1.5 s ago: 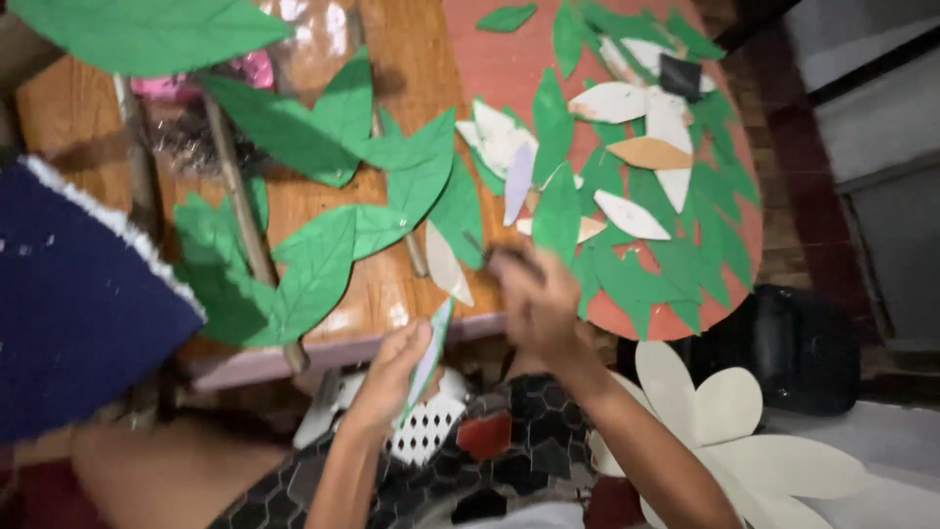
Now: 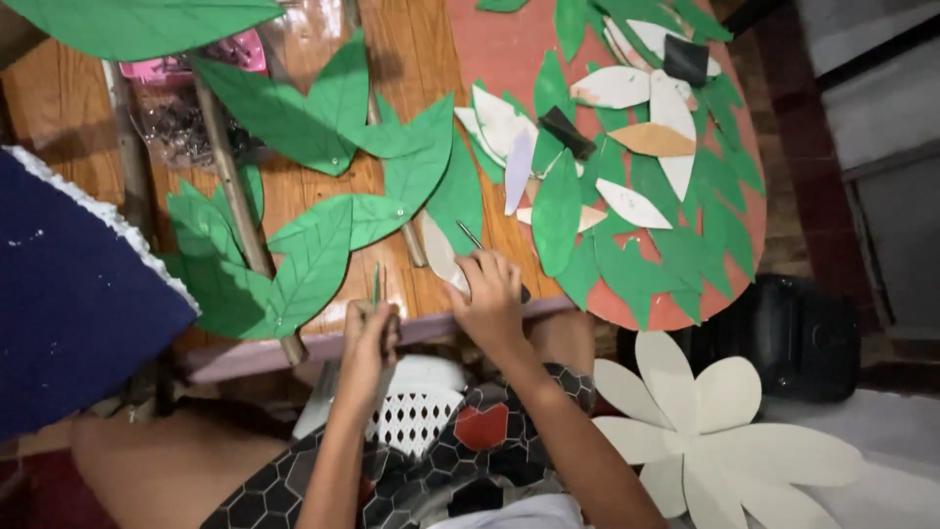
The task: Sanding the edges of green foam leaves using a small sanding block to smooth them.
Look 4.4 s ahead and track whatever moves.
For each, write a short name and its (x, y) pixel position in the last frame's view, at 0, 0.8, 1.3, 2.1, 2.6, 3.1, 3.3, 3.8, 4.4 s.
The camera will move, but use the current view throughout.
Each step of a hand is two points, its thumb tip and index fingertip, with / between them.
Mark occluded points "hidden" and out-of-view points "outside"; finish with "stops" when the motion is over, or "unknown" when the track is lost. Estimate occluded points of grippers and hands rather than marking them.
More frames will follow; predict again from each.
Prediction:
black-handled screwdriver: (482, 248) (479, 277) (477, 298) stops
small green foam leaf: (378, 289) (394, 306) (397, 305) (416, 291) (528, 257) (630, 272) (560, 289) (284, 298) (246, 304)
small green foam leaf with beige back: (442, 253) (451, 280) (444, 284) (453, 278) (568, 262) (667, 294) (600, 284) (329, 280) (281, 277)
wooden stick with two green leaves: (242, 213) (242, 213) (242, 213) (240, 228) (267, 261) (577, 56) stops
wooden stick with three green leaves: (379, 132) (379, 132) (379, 132) (379, 132) (379, 132) (379, 132) (379, 132) (370, 125) (564, 100)
left hand: (384, 310)/(383, 310) (396, 313)/(378, 300) (399, 316)/(377, 298) (308, 354)/(277, 374) (341, 406)/(331, 417) (564, 182)/(495, 156) (517, 268)/(477, 259) (325, 298)/(315, 286) (276, 285)/(269, 276)
right hand: (441, 284)/(455, 264) (440, 316)/(446, 307) (428, 332)/(442, 317) (441, 320)/(449, 307) (526, 297)/(545, 277) (615, 309)/(632, 296) (553, 320)/(579, 296) (388, 260)/(420, 247) (589, 224)/(612, 218)

